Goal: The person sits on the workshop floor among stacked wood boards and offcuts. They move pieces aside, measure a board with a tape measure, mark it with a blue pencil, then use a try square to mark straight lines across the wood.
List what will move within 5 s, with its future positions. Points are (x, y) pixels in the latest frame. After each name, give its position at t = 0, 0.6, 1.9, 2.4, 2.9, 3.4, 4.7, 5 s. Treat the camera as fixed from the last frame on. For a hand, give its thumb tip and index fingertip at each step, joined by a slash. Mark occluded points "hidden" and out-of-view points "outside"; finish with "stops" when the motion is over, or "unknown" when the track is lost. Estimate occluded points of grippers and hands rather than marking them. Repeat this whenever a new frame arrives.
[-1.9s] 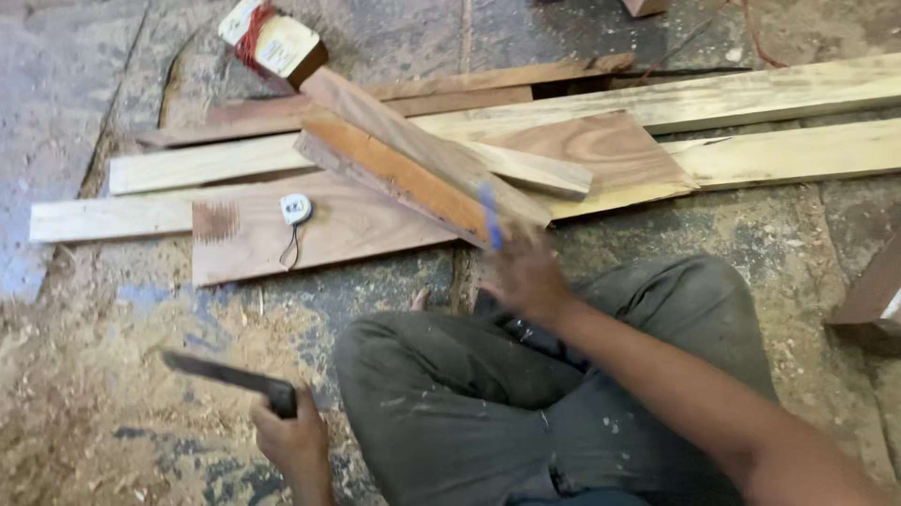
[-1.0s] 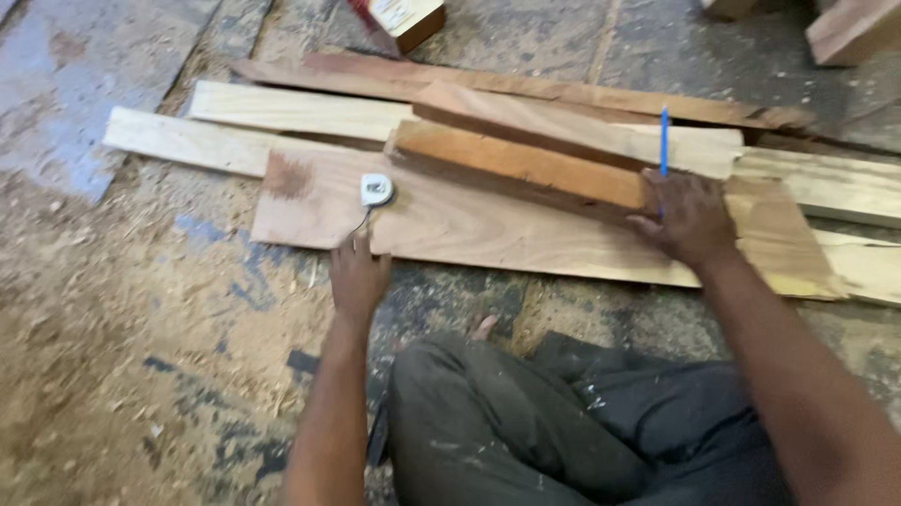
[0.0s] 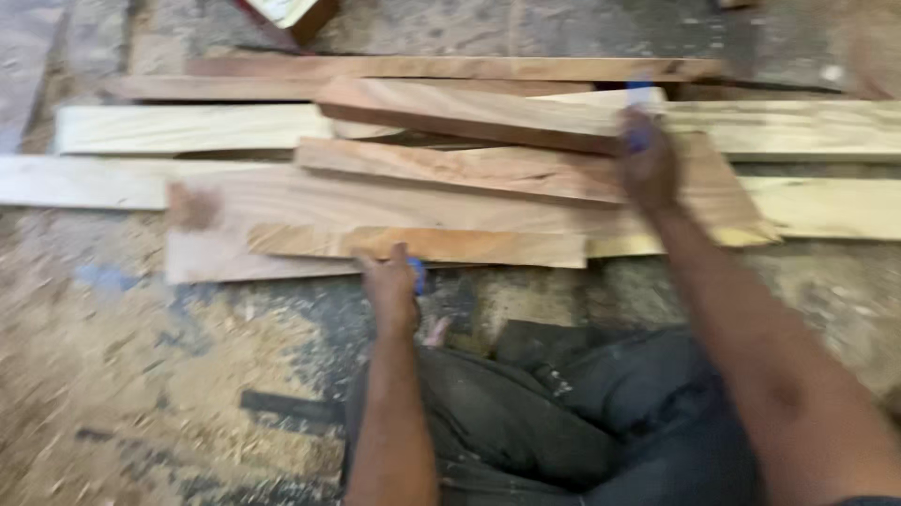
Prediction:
blue and white tape measure: (417, 275) hidden (418, 216) (414, 201) (413, 202) (419, 205) (423, 214) (427, 208)
blue pencil: (638, 112) (539, 199) (659, 108) (621, 104) (577, 100) (560, 40) (529, 103) (536, 96)
orange-brown wood piece: (417, 246) (429, 220) (455, 204) (465, 189) (454, 189) (463, 192) (421, 198) (440, 189)
tapered pinkish wood piece: (479, 115) (501, 102) (487, 115) (511, 105) (465, 88) (473, 68) (429, 138) (456, 129)
left hand: (404, 241)/(359, 244) (425, 224)/(369, 207) (438, 218)/(388, 189) (439, 189)/(396, 173) (436, 184)/(422, 190) (446, 195)/(424, 191) (440, 208)/(414, 198) (449, 200)/(424, 190)
right hand: (623, 126)/(627, 112) (554, 259)/(544, 215) (617, 162)/(645, 107) (671, 139)/(667, 128) (533, 163)/(573, 99) (539, 123)/(567, 72) (505, 180)/(532, 127) (510, 175)/(540, 121)

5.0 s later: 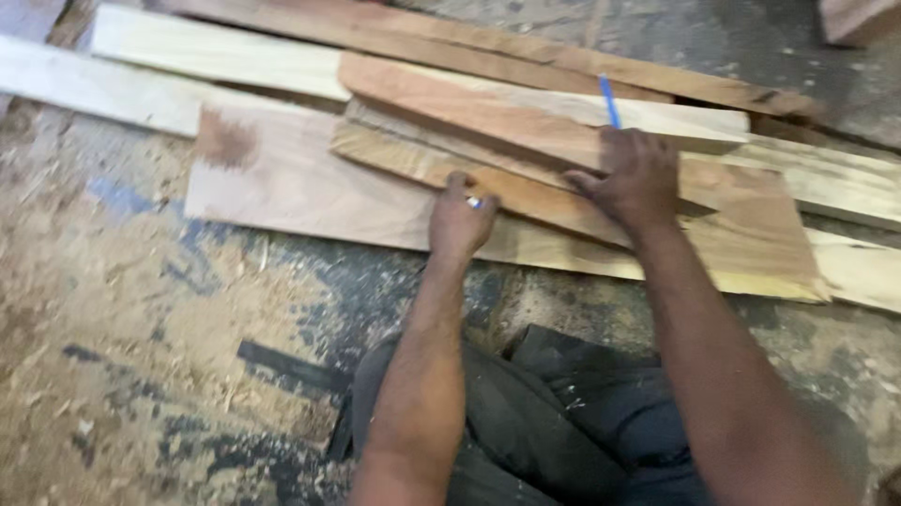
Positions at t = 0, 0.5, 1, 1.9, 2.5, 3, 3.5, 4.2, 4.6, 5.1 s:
blue and white tape measure: (474, 201) (492, 206) (399, 195) (489, 199) (470, 206) (469, 195) (361, 223) (468, 270) (463, 269) (467, 253)
blue pencil: (610, 105) (534, 193) (543, 143) (639, 103) (601, 106) (602, 118) (495, 194) (636, 243) (614, 244) (670, 243)
orange-brown wood piece: (486, 183) (501, 187) (501, 187) (512, 190) (471, 186) (480, 179) (511, 189) stops
tapered pinkish wood piece: (514, 124) (434, 207) (349, 207) (349, 207) (349, 207) (349, 207) (358, 200) (454, 226) (445, 228) (475, 221)
pale wood piece with curved edge: (605, 115) (605, 115) (605, 115) (522, 96) (516, 125) (512, 127) (549, 142) stops
left hand: (493, 196)/(469, 180) (513, 197)/(497, 170) (398, 163)/(404, 157) (509, 191)/(491, 184) (495, 197)/(480, 190) (490, 189)/(473, 179) (365, 204)/(358, 193) (452, 201)/(443, 215) (451, 205)/(436, 217) (466, 202)/(459, 203)
right hand: (563, 182)/(607, 133) (508, 255)/(520, 232) (510, 193)/(537, 149) (602, 166)/(630, 115) (567, 184)/(594, 130) (565, 188)/(589, 143) (479, 265)/(487, 213) (597, 296)/(617, 244) (594, 290)/(590, 255) (610, 285)/(644, 245)

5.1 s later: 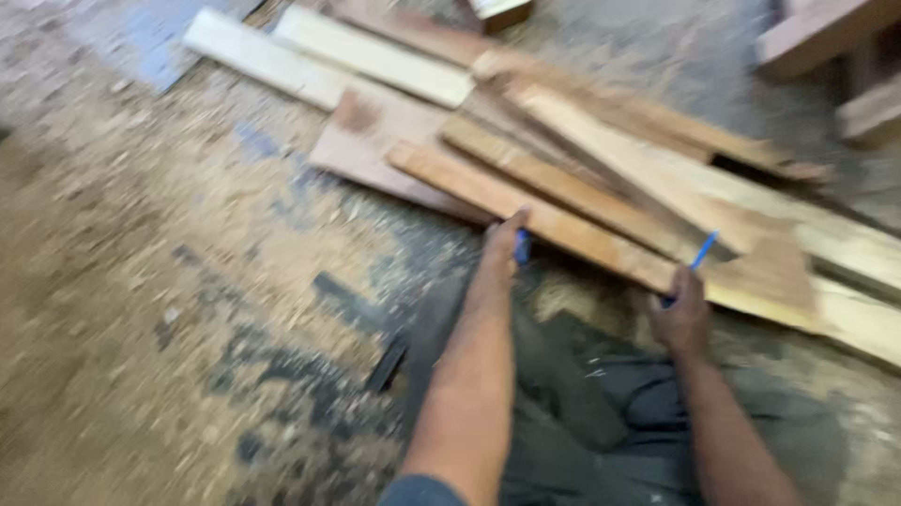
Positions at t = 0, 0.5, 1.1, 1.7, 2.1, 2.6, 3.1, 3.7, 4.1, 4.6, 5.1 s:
blue and white tape measure: (520, 247) (507, 241) (503, 240) (506, 225) (511, 223) (655, 188) hidden hidden hidden hidden (643, 262)
blue pencil: (695, 263) (716, 283) (846, 394) (642, 240) (650, 186) (875, 316) (785, 318) (815, 335) (829, 344) (851, 320) (641, 260)
orange-brown wood piece: (570, 191) (570, 191) (570, 191) (570, 191) (564, 179) (509, 164) stops
tapered pinkish wood piece: (535, 218) (524, 215) (521, 217) (467, 212) (449, 190) (772, 169) (641, 259) (629, 259) (622, 242) (649, 253) (648, 257)
pale wood piece with curved edge: (619, 152) (619, 152) (619, 152) (619, 152) (609, 138) (602, 127) stops
left hand: (531, 200)/(520, 208) (491, 201)/(498, 184) (474, 208)/(500, 187) (420, 213)/(481, 188) (432, 213)/(473, 179) (694, 236)/(693, 161) (649, 273)/(665, 247) (600, 266)/(627, 237) (591, 253)/(609, 214) (618, 272)/(650, 228) (637, 266)/(680, 228)
right hand: (640, 293)/(673, 263) (665, 304)/(699, 285) (793, 402)/(839, 387) (621, 266)/(628, 229) (625, 216)/(631, 170) (861, 301)/(888, 284) (767, 296)/(773, 292) (825, 313)/(823, 315) (854, 329)/(840, 324) (871, 313)/(847, 299) (627, 268)/(626, 264)

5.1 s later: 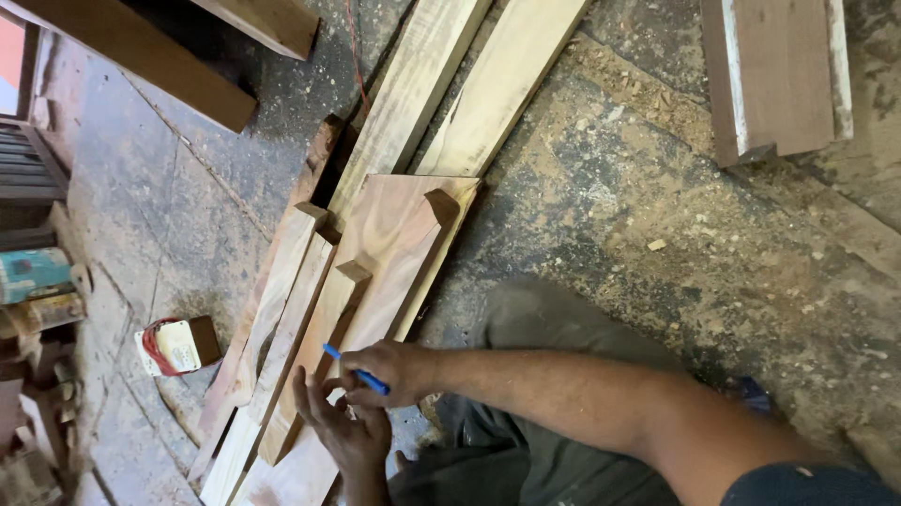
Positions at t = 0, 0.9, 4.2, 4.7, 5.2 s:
blue and white tape measure: (342, 406) (384, 409) (452, 360) (453, 354) (455, 348)
blue pencil: (358, 370) (443, 203) (431, 338) (442, 339) (436, 322)
tapered pinkish wood piece: (391, 288) (391, 288) (391, 288) (391, 288) (402, 260)
left hand: (356, 391)/(308, 376) (389, 401)/(391, 392) unknown
right hand: (354, 406)/(359, 386) (431, 230)/(424, 191) (424, 357)/(432, 347) (424, 360)/(420, 343) (427, 342)/(432, 328)

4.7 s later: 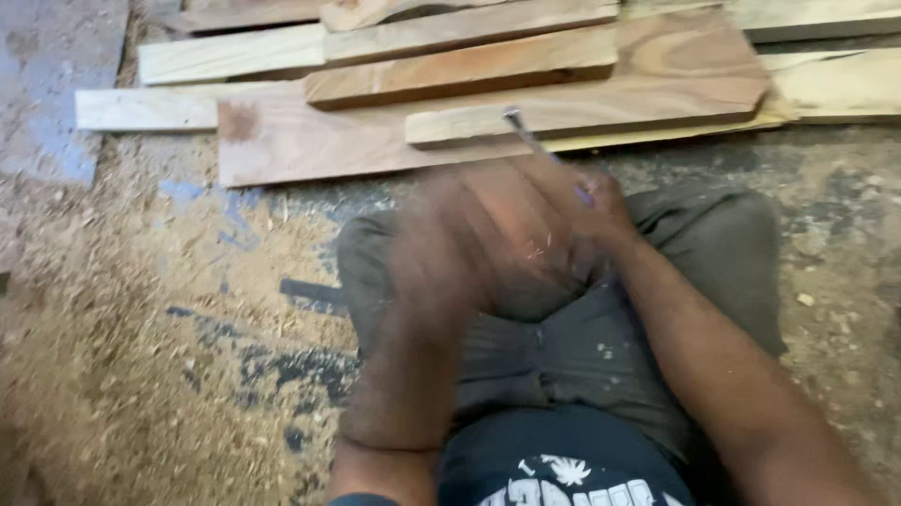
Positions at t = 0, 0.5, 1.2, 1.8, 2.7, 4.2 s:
blue and white tape measure: (557, 216) (563, 214) (565, 226) (550, 171) (721, 116) (768, 141)
blue pencil: (583, 195) (579, 182) (576, 195) (554, 132) (729, 93) (765, 104)
tapered pinkish wood piece: (584, 112) (579, 115) (578, 122) (607, 109) (551, 147) (533, 146)
left hand: (521, 236)/(523, 207) (407, 137)/(394, 109) (420, 139)/(409, 98) (449, 121)/(452, 103) (411, 137)/(406, 134) (393, 155)/(399, 119)
right hand: (551, 192)/(554, 179) (556, 185)/(560, 182) (560, 202)/(562, 196) (528, 142)/(541, 141) (694, 106)/(711, 100) (732, 120)/(773, 117)

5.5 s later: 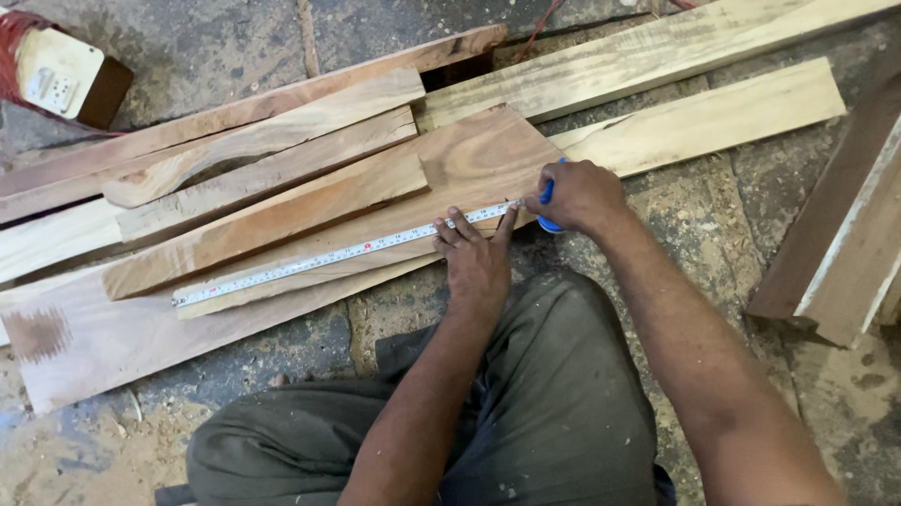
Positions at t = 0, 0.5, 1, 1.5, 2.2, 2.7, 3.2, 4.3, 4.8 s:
blue and white tape measure: (550, 219) (538, 202) (536, 206) (539, 206) (543, 207) (543, 198) (558, 186) (429, 218) (436, 211)
blue pencil: (550, 184) (556, 174) (554, 176) (554, 174) (561, 173) (557, 189) (557, 184) (303, 224) (300, 219)
left hand: (494, 245)/(511, 202) (497, 236)/(514, 198) (500, 240)/(517, 197) (503, 240)/(518, 197) (505, 237)/(519, 197) (506, 234)/(521, 197) (469, 245)/(475, 207) (395, 233)/(417, 207) (368, 246)/(419, 210)
right hand: (524, 208)/(548, 197) (527, 174)/(536, 172) (525, 197)/(527, 188) (528, 195)/(530, 187) (530, 193)/(534, 184) (529, 207)/(540, 189) (535, 192)/(550, 186) (281, 243)/(287, 237) (278, 249)/(282, 242)

